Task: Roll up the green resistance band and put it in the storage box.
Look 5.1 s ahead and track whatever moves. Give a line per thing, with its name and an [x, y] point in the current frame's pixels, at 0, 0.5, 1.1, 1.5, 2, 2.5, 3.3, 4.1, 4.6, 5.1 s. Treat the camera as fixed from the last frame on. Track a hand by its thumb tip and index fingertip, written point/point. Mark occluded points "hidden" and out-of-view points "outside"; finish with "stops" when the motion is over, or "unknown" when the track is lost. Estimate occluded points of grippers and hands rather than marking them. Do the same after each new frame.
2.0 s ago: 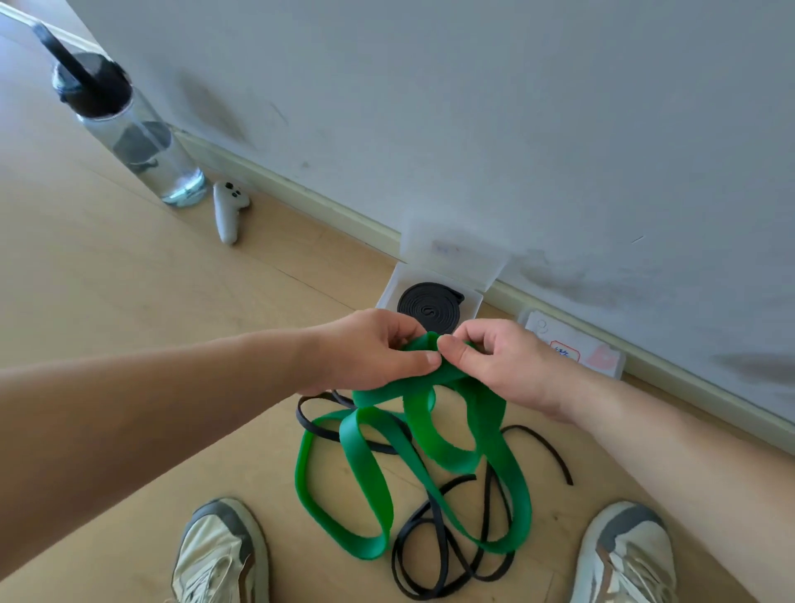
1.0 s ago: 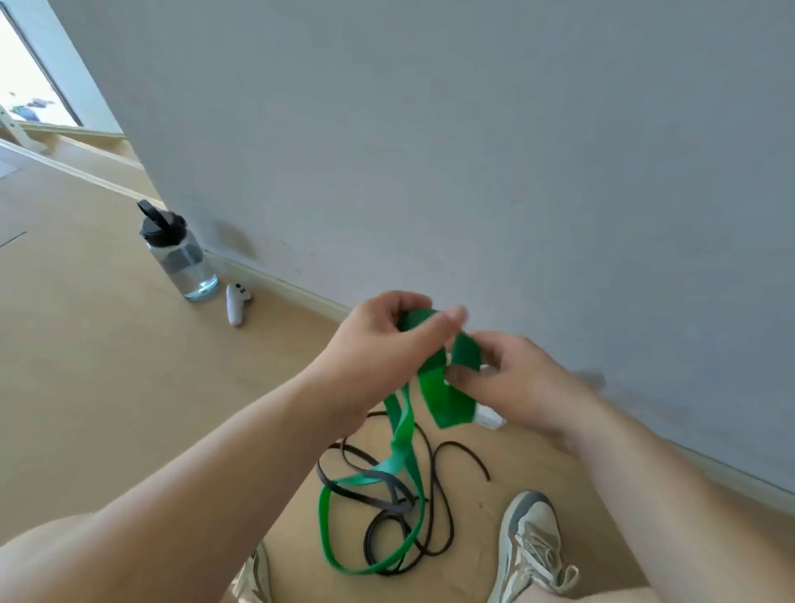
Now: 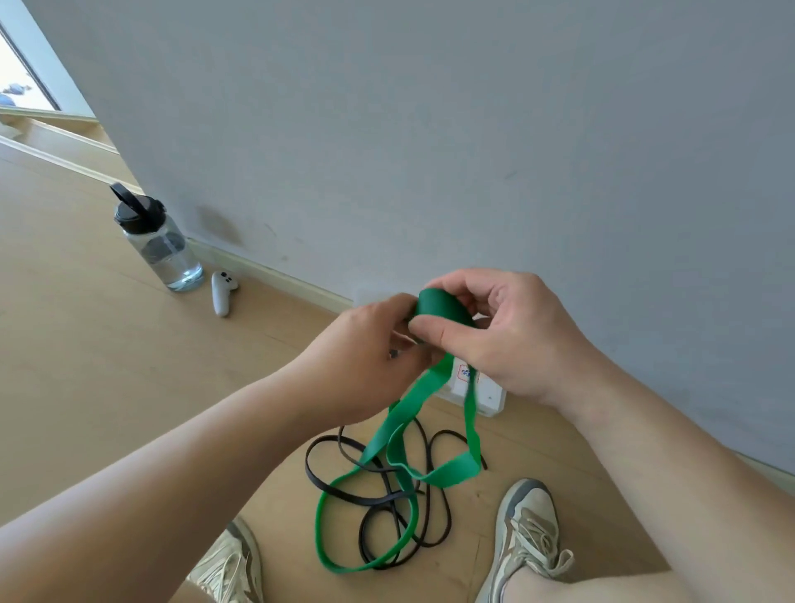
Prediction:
green resistance band: [429, 379] [428, 317] [426, 331] [423, 335] [423, 335] [444, 316] [434, 354] [439, 375] [461, 301] [431, 333]
left hand: [436, 345]/[427, 339] [447, 333]/[444, 270] [404, 331]/[414, 317] [430, 356]/[421, 308] [434, 366]/[430, 318] [438, 315]/[426, 298] [465, 381]/[445, 318] [442, 342]/[443, 296] [439, 312]/[434, 284] [453, 337]/[435, 306]
right hand: [413, 325]/[420, 308] [447, 267]/[456, 253] [427, 347]/[424, 322] [472, 343]/[451, 320] [457, 333]/[449, 323] [489, 355]/[486, 336] [460, 328]/[459, 303] [462, 327]/[440, 292] [500, 342]/[475, 309] [463, 322]/[447, 286]

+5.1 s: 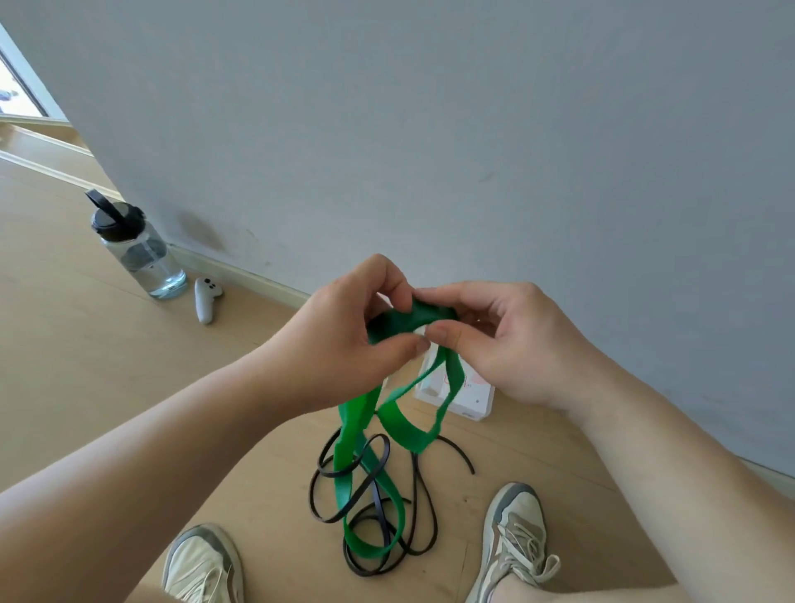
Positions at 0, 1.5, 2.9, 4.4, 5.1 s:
green resistance band: [397, 342] [414, 343] [438, 328] [443, 354] [438, 358]
left hand: [420, 345]/[401, 314] [403, 374]/[396, 336] [423, 349]/[446, 293] [394, 400]/[392, 358] [384, 400]/[385, 375]
right hand: [431, 329]/[413, 293] [460, 303]/[448, 285] [449, 394]/[435, 297] [481, 365]/[471, 339] [468, 331]/[479, 363]

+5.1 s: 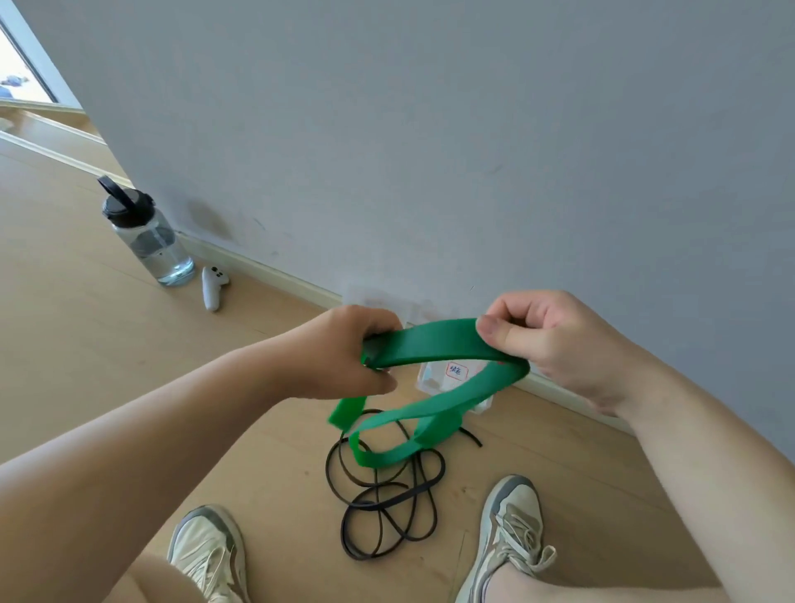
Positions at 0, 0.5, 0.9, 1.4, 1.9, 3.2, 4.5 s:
green resistance band: [441, 346] [437, 359] [415, 394] [457, 369] [456, 378] [444, 366] [453, 421]
left hand: [387, 385]/[389, 362] [406, 423]/[396, 372] [436, 433]/[414, 391] [404, 365]/[402, 350] [361, 308]/[349, 315] [388, 345]/[382, 305] [406, 312]/[410, 323]
right hand: [471, 320]/[482, 352] [500, 342]/[513, 369] [424, 374]/[429, 372] [503, 348]/[515, 364] [492, 372]/[496, 378] [494, 361]/[494, 371] [420, 346]/[398, 313]

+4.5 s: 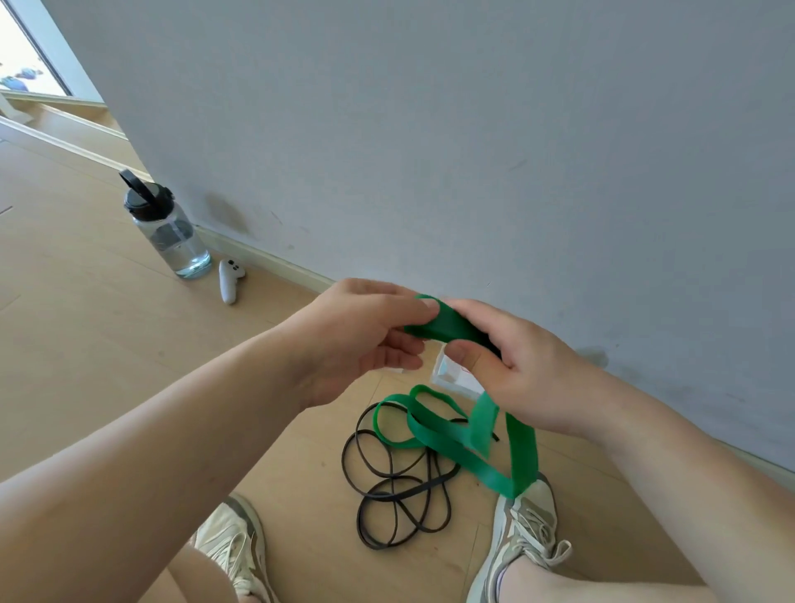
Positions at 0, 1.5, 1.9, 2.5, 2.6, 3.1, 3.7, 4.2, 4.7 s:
green resistance band: [478, 416] [498, 393] [471, 393] [486, 398] [482, 396] [480, 386] [467, 375] [487, 387] [463, 365]
left hand: [432, 309]/[435, 319] [447, 323]/[452, 289] [422, 296]/[432, 283] [440, 330]/[457, 309] [438, 321]/[446, 307] [441, 316]/[432, 303] [443, 308]/[416, 312] [449, 351]/[470, 284] [465, 309]/[446, 280]
right hand: [446, 342]/[424, 309] [484, 294]/[482, 298] [462, 303]/[462, 318] [471, 296]/[470, 307] [465, 297]/[463, 311] [461, 306]/[449, 311] [461, 311]/[460, 299] [474, 317]/[462, 302] [482, 288]/[456, 291]

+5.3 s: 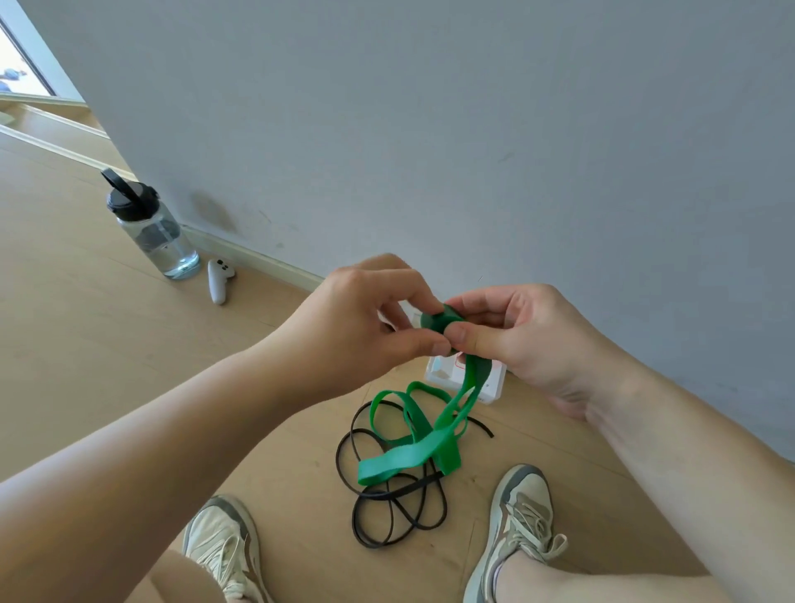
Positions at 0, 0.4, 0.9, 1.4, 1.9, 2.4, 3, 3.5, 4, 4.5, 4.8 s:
green resistance band: [466, 379] [442, 344] [446, 354] [440, 339] [444, 338] [442, 320] [447, 325] [441, 308] [447, 316] [436, 279] [440, 305]
left hand: [447, 346]/[437, 321] [426, 299]/[413, 285] [440, 320]/[404, 313] [435, 306]/[419, 254] [438, 326]/[437, 289] [429, 316]/[431, 275] [436, 331]/[436, 276] [422, 304]/[425, 262] [436, 323]/[424, 272] [422, 283]/[399, 242] [438, 320]/[429, 273]
right hand: [450, 336]/[440, 317] [461, 298]/[458, 268] [450, 305]/[431, 277] [452, 295]/[449, 266] [448, 316]/[435, 296] [457, 313]/[447, 262] [462, 313]/[431, 281] [461, 306]/[466, 270] [468, 301]/[431, 276] [459, 293]/[451, 238] [455, 297]/[437, 264]

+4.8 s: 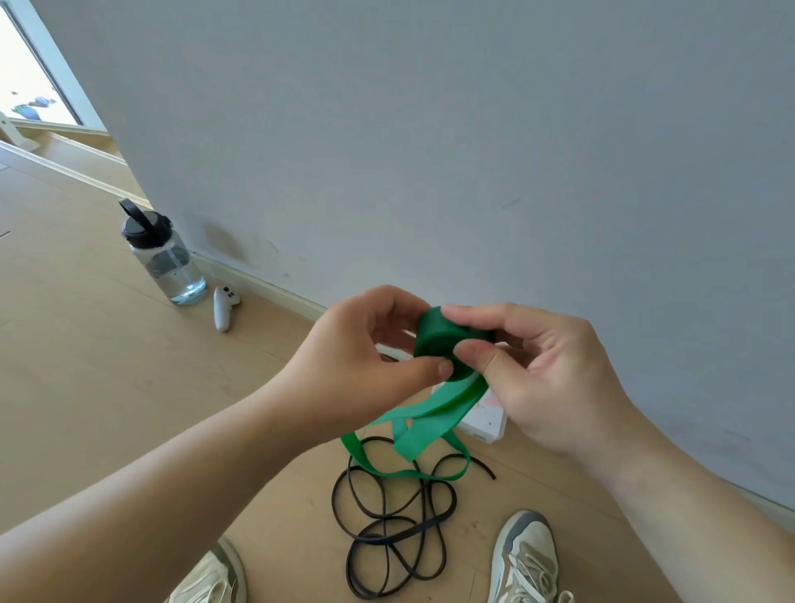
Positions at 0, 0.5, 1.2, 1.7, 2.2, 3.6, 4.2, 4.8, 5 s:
green resistance band: [447, 354] [454, 357] [447, 388] [444, 365] [447, 360] [449, 358] [429, 359] stops
left hand: [444, 369]/[436, 321] [440, 347]/[423, 317] [444, 394]/[432, 348] [436, 363]/[420, 327] [428, 369]/[428, 319] [428, 356]/[430, 298] [421, 361]/[420, 279] [418, 365]/[435, 308] [411, 356]/[419, 301]
right hand: [462, 346]/[445, 314] [484, 367]/[471, 316] [452, 384]/[453, 341] [466, 370]/[459, 338] [466, 354]/[464, 311] [462, 347]/[470, 305] [450, 351]/[424, 318] [447, 359]/[435, 322] [441, 359]/[448, 296]

